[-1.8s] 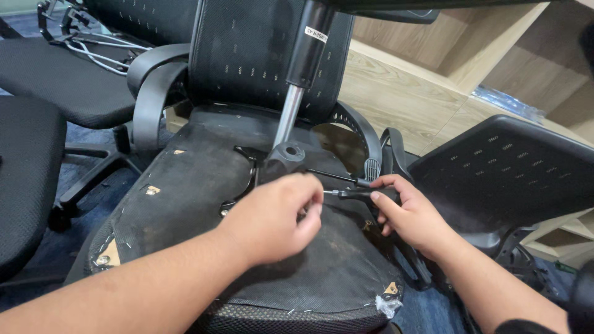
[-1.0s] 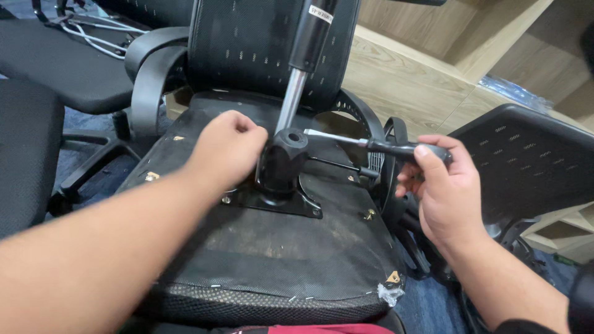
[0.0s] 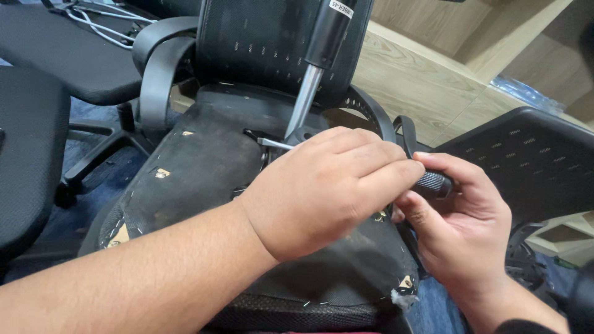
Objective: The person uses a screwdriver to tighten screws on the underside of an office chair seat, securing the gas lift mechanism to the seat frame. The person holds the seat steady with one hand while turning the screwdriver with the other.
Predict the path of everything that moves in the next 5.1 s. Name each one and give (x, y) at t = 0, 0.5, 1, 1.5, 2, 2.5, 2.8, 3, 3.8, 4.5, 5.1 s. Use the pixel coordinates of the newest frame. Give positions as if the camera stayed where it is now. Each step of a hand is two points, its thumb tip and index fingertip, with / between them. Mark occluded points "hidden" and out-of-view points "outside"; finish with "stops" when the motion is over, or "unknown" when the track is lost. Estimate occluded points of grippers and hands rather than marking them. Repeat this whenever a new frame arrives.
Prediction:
black-handled screwdriver: (422, 181) (427, 159) (506, 137) (499, 202) (498, 198) (472, 199) (466, 199) (465, 198) (466, 199) (438, 166) (439, 167)
left hand: (393, 203)/(418, 174) (378, 195)/(412, 158) (375, 297)/(367, 249) (385, 300)/(378, 251) (389, 247)/(380, 212) (386, 239)/(371, 221) stops
right hand: (402, 197)/(421, 158) (448, 166)/(468, 139) (564, 121)/(580, 67) (543, 190)/(552, 146) (542, 196)/(568, 165) (500, 199)/(530, 170) (498, 194)/(521, 175) (496, 190)/(518, 179) (498, 192)/(523, 175) (455, 149)/(473, 117) (478, 133)/(467, 115)

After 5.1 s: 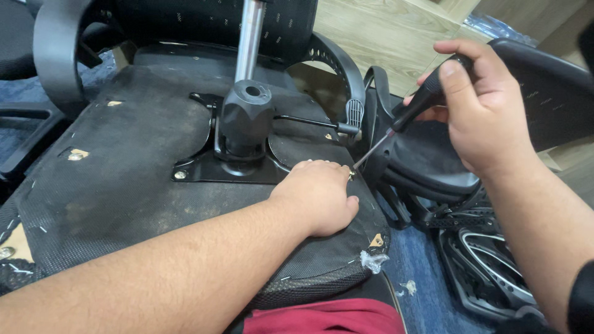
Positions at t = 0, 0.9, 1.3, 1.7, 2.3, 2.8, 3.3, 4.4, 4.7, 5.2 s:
black-handled screwdriver: (408, 115) (414, 119) (427, 115) (421, 122) (418, 123) (411, 117) (405, 111) (405, 114) stops
right hand: (449, 68)/(437, 49) (433, 86)/(453, 64) (436, 91)/(479, 64) (430, 99)/(468, 72) (428, 100)/(466, 69) (453, 90)/(452, 61) (425, 77)/(439, 33) (453, 72)/(458, 58) (445, 79)/(449, 54) (435, 78)/(452, 53)

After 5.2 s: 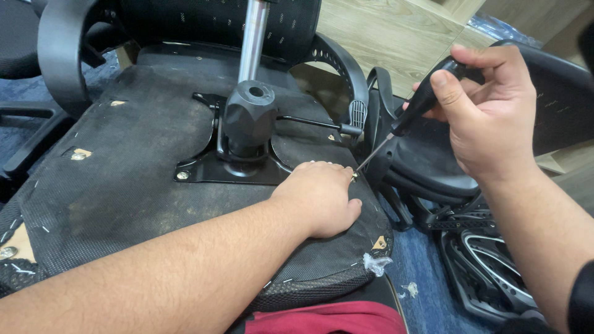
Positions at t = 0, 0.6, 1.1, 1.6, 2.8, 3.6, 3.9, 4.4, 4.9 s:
right hand: (439, 79)/(457, 54) (449, 81)/(453, 56) (435, 80)/(444, 60) (449, 77)/(447, 54) (453, 85)/(447, 56) (449, 84)/(449, 59) (467, 82)/(463, 66) (447, 83)/(455, 58) (440, 81)/(455, 63)

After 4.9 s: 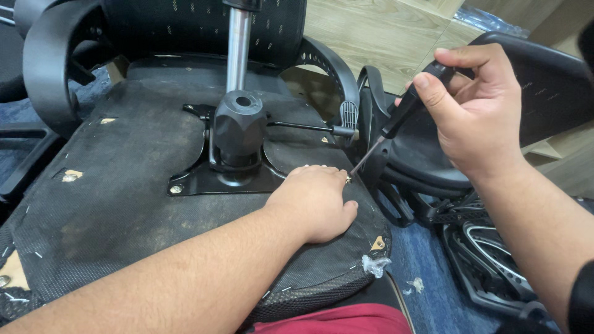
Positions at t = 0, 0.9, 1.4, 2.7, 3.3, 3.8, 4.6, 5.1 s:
right hand: (425, 78)/(438, 60) (440, 87)/(441, 69) (426, 83)/(440, 59) (436, 76)/(442, 63) (433, 84)/(439, 58) (428, 78)/(437, 63) (428, 77)/(440, 63) (434, 81)/(441, 65)

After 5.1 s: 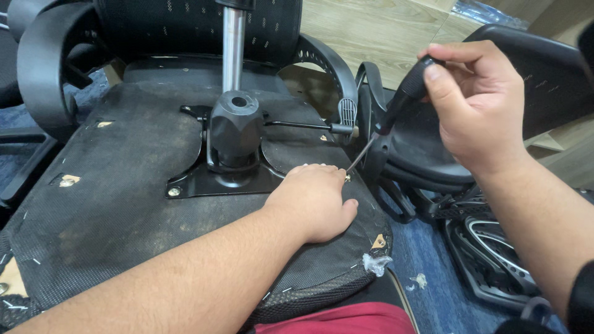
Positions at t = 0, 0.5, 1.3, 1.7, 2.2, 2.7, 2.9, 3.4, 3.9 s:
right hand: (432, 76)/(439, 59) (422, 78)/(436, 60) (418, 74)/(430, 58) (415, 78)/(430, 57) (435, 83)/(437, 64) (422, 80)/(432, 56) (425, 75)/(432, 57) (423, 70)/(428, 58) (422, 68)/(431, 57)

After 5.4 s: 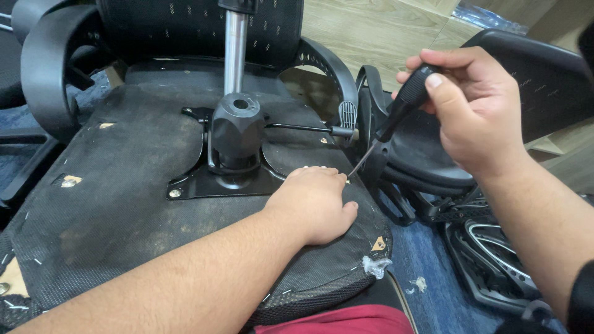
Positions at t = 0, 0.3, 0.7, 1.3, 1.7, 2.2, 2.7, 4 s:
right hand: (433, 86)/(429, 67) (425, 83)/(432, 62) (433, 89)/(431, 69) (413, 84)/(430, 64) (418, 83)/(434, 63) (431, 87)/(437, 72) (423, 76)/(437, 64) (418, 89)/(425, 68)

